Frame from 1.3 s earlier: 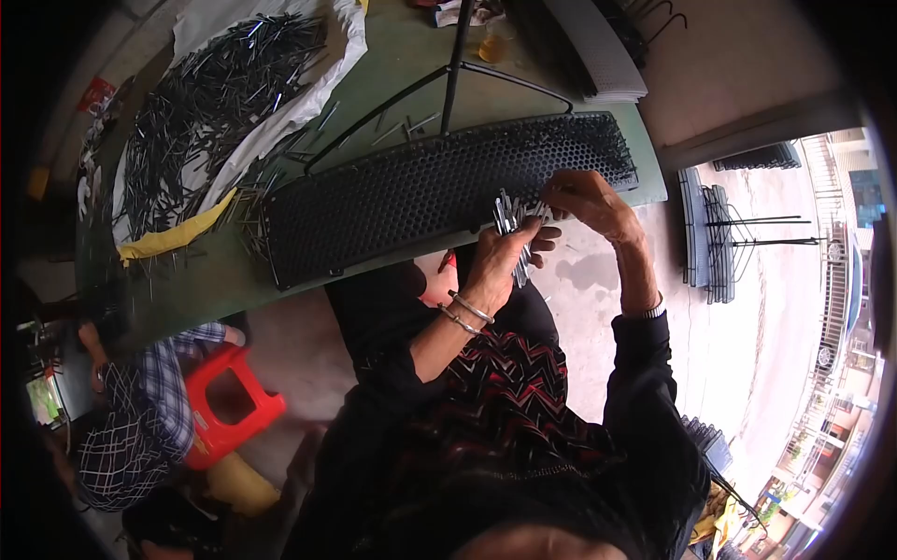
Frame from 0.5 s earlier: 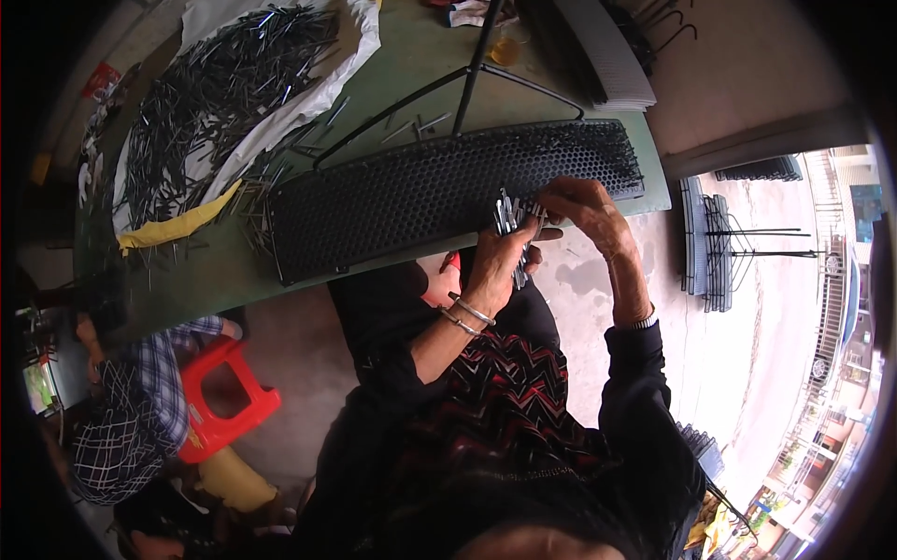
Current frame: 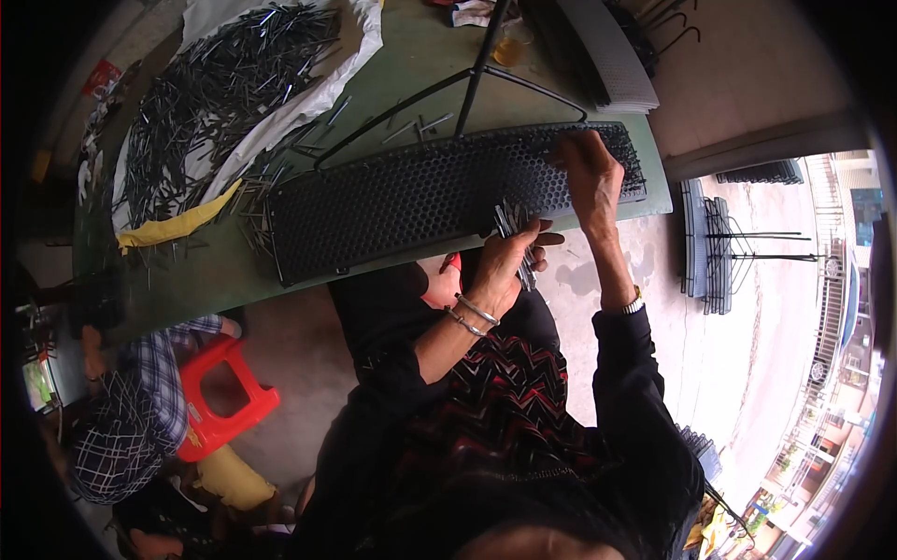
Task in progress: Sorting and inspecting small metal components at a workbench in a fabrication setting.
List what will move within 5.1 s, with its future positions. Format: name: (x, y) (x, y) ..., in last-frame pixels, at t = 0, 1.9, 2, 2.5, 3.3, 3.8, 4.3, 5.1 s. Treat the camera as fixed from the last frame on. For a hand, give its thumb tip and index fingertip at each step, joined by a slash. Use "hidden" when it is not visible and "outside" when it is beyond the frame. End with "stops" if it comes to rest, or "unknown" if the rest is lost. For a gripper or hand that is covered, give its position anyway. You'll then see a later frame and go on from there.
bundle of thin metal strips: (514, 242) (506, 243) (504, 242) (485, 237) (475, 241) (485, 249) stops
left hand: (537, 222)/(547, 223) (537, 240)/(538, 249) (536, 239)/(539, 246) (511, 226)/(519, 236) (501, 231)/(513, 243) (509, 238)/(519, 245) (506, 234)/(517, 243) (501, 231)/(515, 240)
right hand: (568, 143)/(564, 142) (533, 223)/(530, 221) (534, 220)/(532, 219) (529, 208)/(526, 205) (562, 154)/(562, 154) (549, 140)/(551, 140) (546, 137)/(550, 133) (534, 147)/(534, 135)

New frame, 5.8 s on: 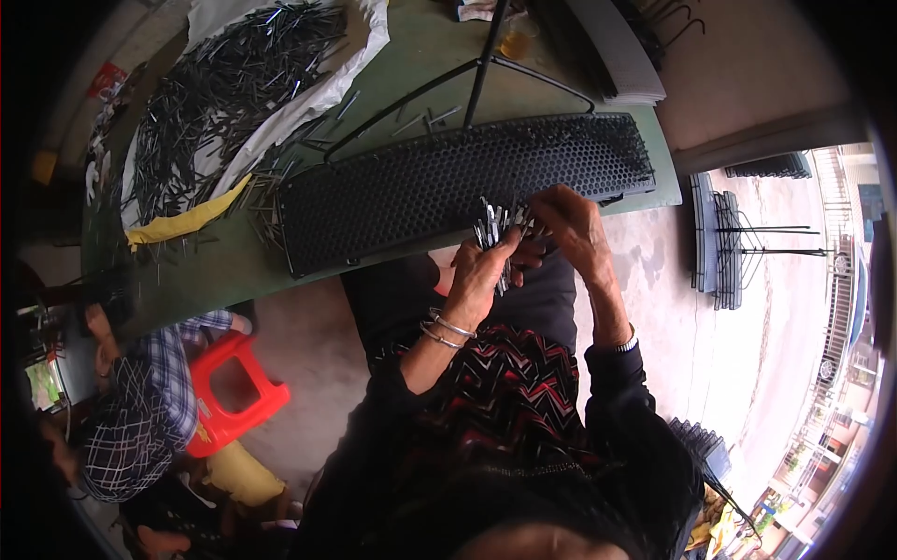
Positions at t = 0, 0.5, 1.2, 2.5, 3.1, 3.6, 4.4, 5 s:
right hand: (537, 207)/(535, 207) (532, 204)/(530, 204) (550, 130)/(553, 128) (523, 202)/(522, 196) (539, 200)/(535, 204) (562, 138)/(563, 135) (550, 144)/(550, 138) (518, 213)/(517, 210)

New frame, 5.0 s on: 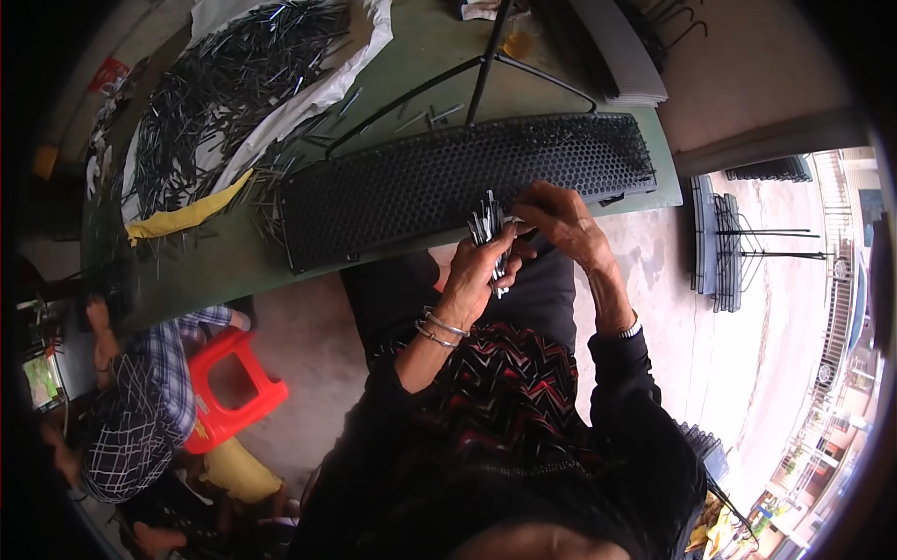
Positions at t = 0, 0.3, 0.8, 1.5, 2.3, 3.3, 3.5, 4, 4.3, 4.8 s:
left hand: (512, 224)/(528, 230) (511, 222)/(521, 235) (503, 216)/(520, 226) (498, 215)/(516, 225) (496, 219)/(513, 229) (506, 221)/(518, 227) (499, 218)/(512, 225) (496, 216)/(515, 232) (492, 218)/(510, 229) (502, 221)/(523, 230)
right hand: (520, 211)/(518, 208) (522, 210)/(524, 210) (518, 217)/(517, 219) (527, 197)/(525, 195) (540, 131)/(540, 123) (512, 209)/(508, 206) (520, 200)/(516, 196) (555, 139)/(555, 137) (546, 140)/(546, 134) (525, 175)/(527, 170)

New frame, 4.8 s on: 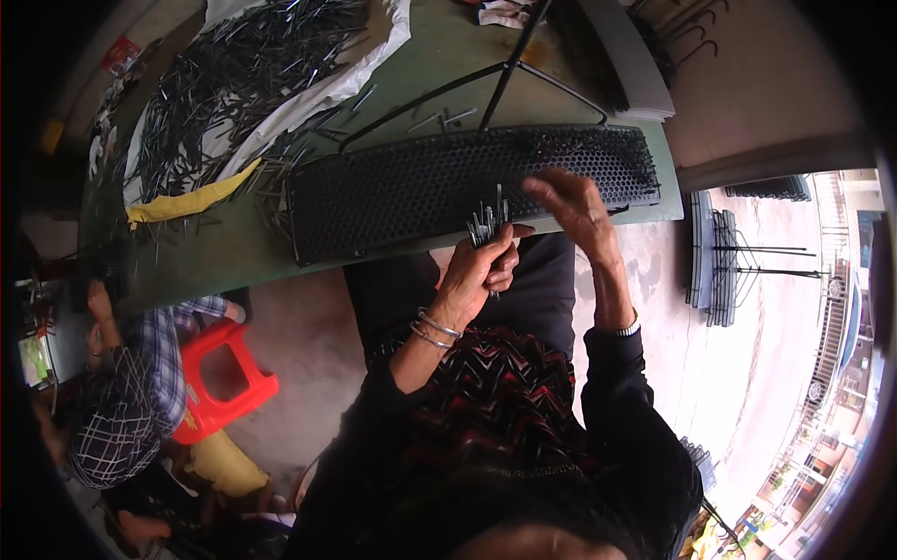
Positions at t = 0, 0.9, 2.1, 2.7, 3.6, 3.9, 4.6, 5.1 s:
right hand: (536, 182)/(538, 177) (557, 155)/(554, 155) (536, 134)/(537, 129) (537, 168)/(538, 157) (544, 197)/(541, 200) (569, 156)/(566, 154) (559, 156)/(556, 152) (531, 203)/(530, 199)

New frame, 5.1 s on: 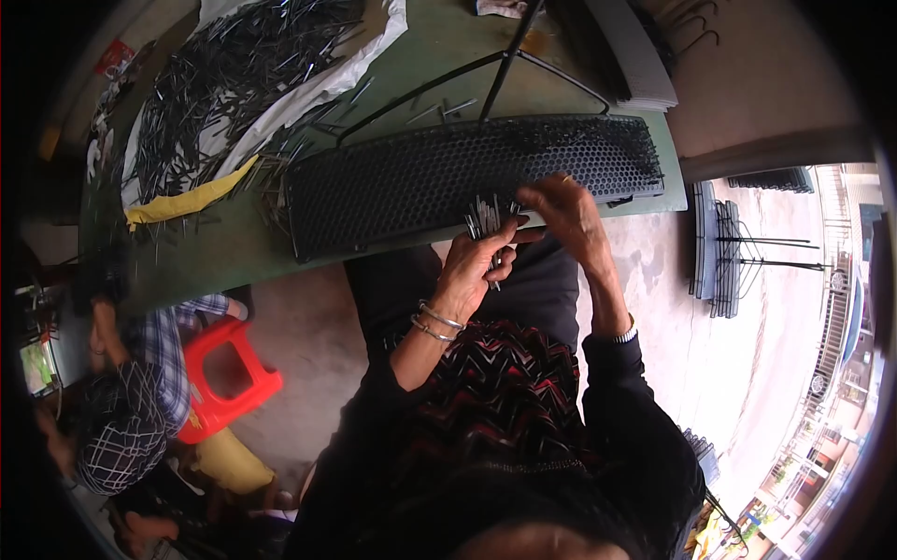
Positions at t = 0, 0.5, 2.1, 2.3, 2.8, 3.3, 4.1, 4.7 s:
right hand: (532, 194)/(532, 190) (541, 205)/(538, 208) (525, 130)/(527, 121) (528, 135)/(530, 123) (517, 201)/(512, 198) (551, 155)/(550, 155) (542, 149)/(540, 141) (535, 209)/(528, 210)

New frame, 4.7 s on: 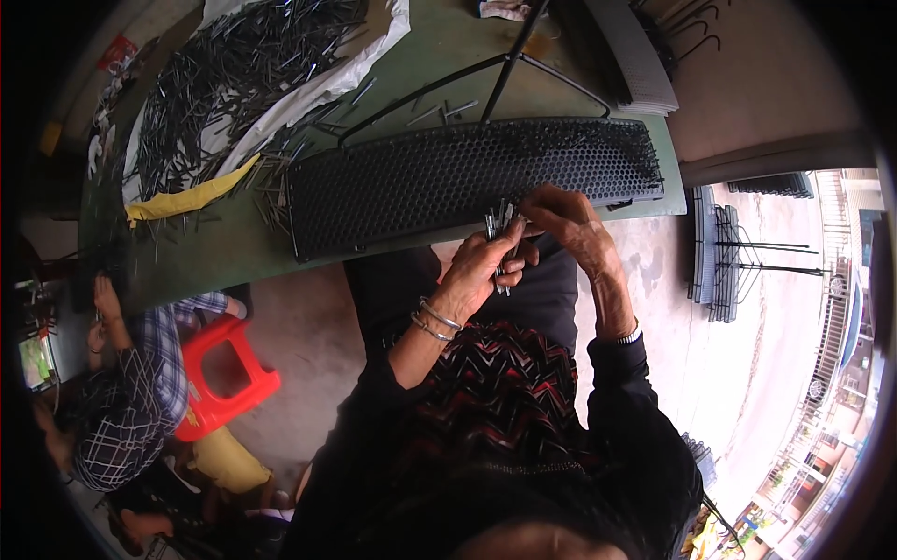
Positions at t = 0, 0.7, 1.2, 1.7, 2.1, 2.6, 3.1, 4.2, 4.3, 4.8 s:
right hand: (533, 211)/(527, 212) (548, 137)/(549, 133) (534, 131)/(536, 126) (529, 133)/(532, 128) (521, 133)/(521, 123) (523, 136)/(524, 127) (514, 136)/(517, 127) (550, 147)/(555, 144) (547, 142)/(553, 138) (539, 139)/(544, 135)

